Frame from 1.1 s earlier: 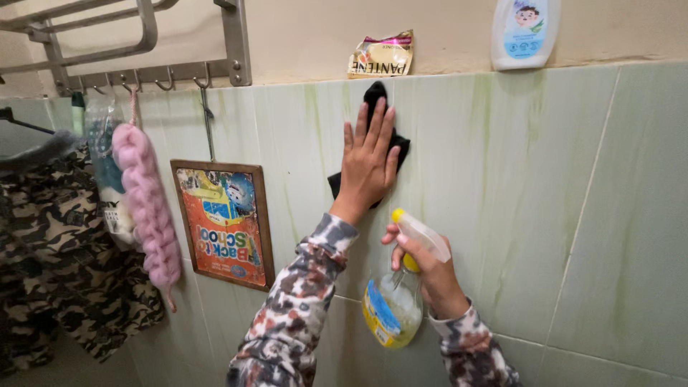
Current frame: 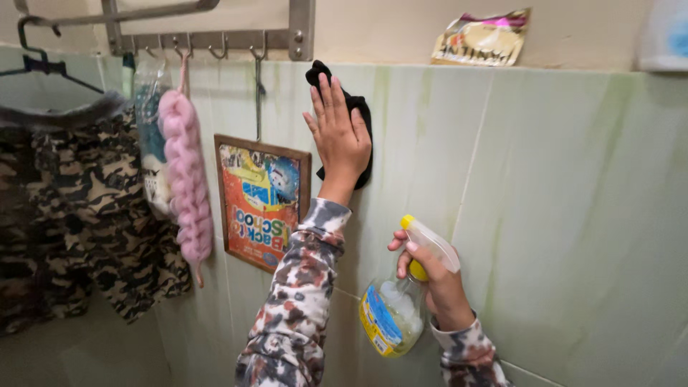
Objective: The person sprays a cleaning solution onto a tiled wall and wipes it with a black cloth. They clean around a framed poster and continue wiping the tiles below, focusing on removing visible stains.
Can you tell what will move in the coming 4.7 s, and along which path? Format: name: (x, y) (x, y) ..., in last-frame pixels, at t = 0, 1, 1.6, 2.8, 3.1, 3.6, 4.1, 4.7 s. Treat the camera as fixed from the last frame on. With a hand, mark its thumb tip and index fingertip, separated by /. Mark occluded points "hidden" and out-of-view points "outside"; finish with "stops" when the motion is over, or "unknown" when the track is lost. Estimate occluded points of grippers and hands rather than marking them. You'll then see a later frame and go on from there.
black cloth: (346, 124) (342, 152) (366, 138) (393, 195) (349, 221) (351, 264) (401, 307) (361, 353)
clear spray bottle with yellow nozzle: (401, 296) (392, 319) (413, 287) (447, 370) outside outside outside outside
left hand: (357, 113)/(333, 79) (355, 146)/(333, 111) (380, 136)/(364, 97) (408, 195)/(393, 160) (360, 215)/(338, 187) (364, 259)/(340, 234) (421, 318)/(402, 281) (377, 357)/(353, 328)
right hand: (413, 245)/(398, 235) (404, 271)/(390, 256) (427, 237)/(414, 226) (471, 326)/(457, 307) (459, 345)/(445, 328) outside/(451, 368) outside outside

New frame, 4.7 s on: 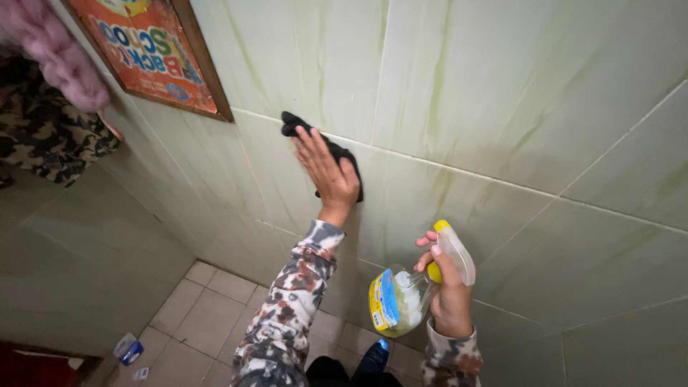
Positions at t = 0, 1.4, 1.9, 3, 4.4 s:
black cloth: (328, 156) (363, 157) (342, 200) (301, 169) (376, 249)
clear spray bottle with yellow nozzle: (412, 286) (422, 300) (419, 294) (398, 295) (411, 291)
left hand: (347, 157)/(316, 130) (384, 164)/(352, 135) (348, 191)/(316, 182) (299, 159)/(269, 153) (344, 231)/(356, 230)
right hand: (437, 250)/(432, 232) (443, 263)/(439, 246) (438, 259)/(435, 245) (413, 260)/(411, 246) (423, 258)/(423, 247)

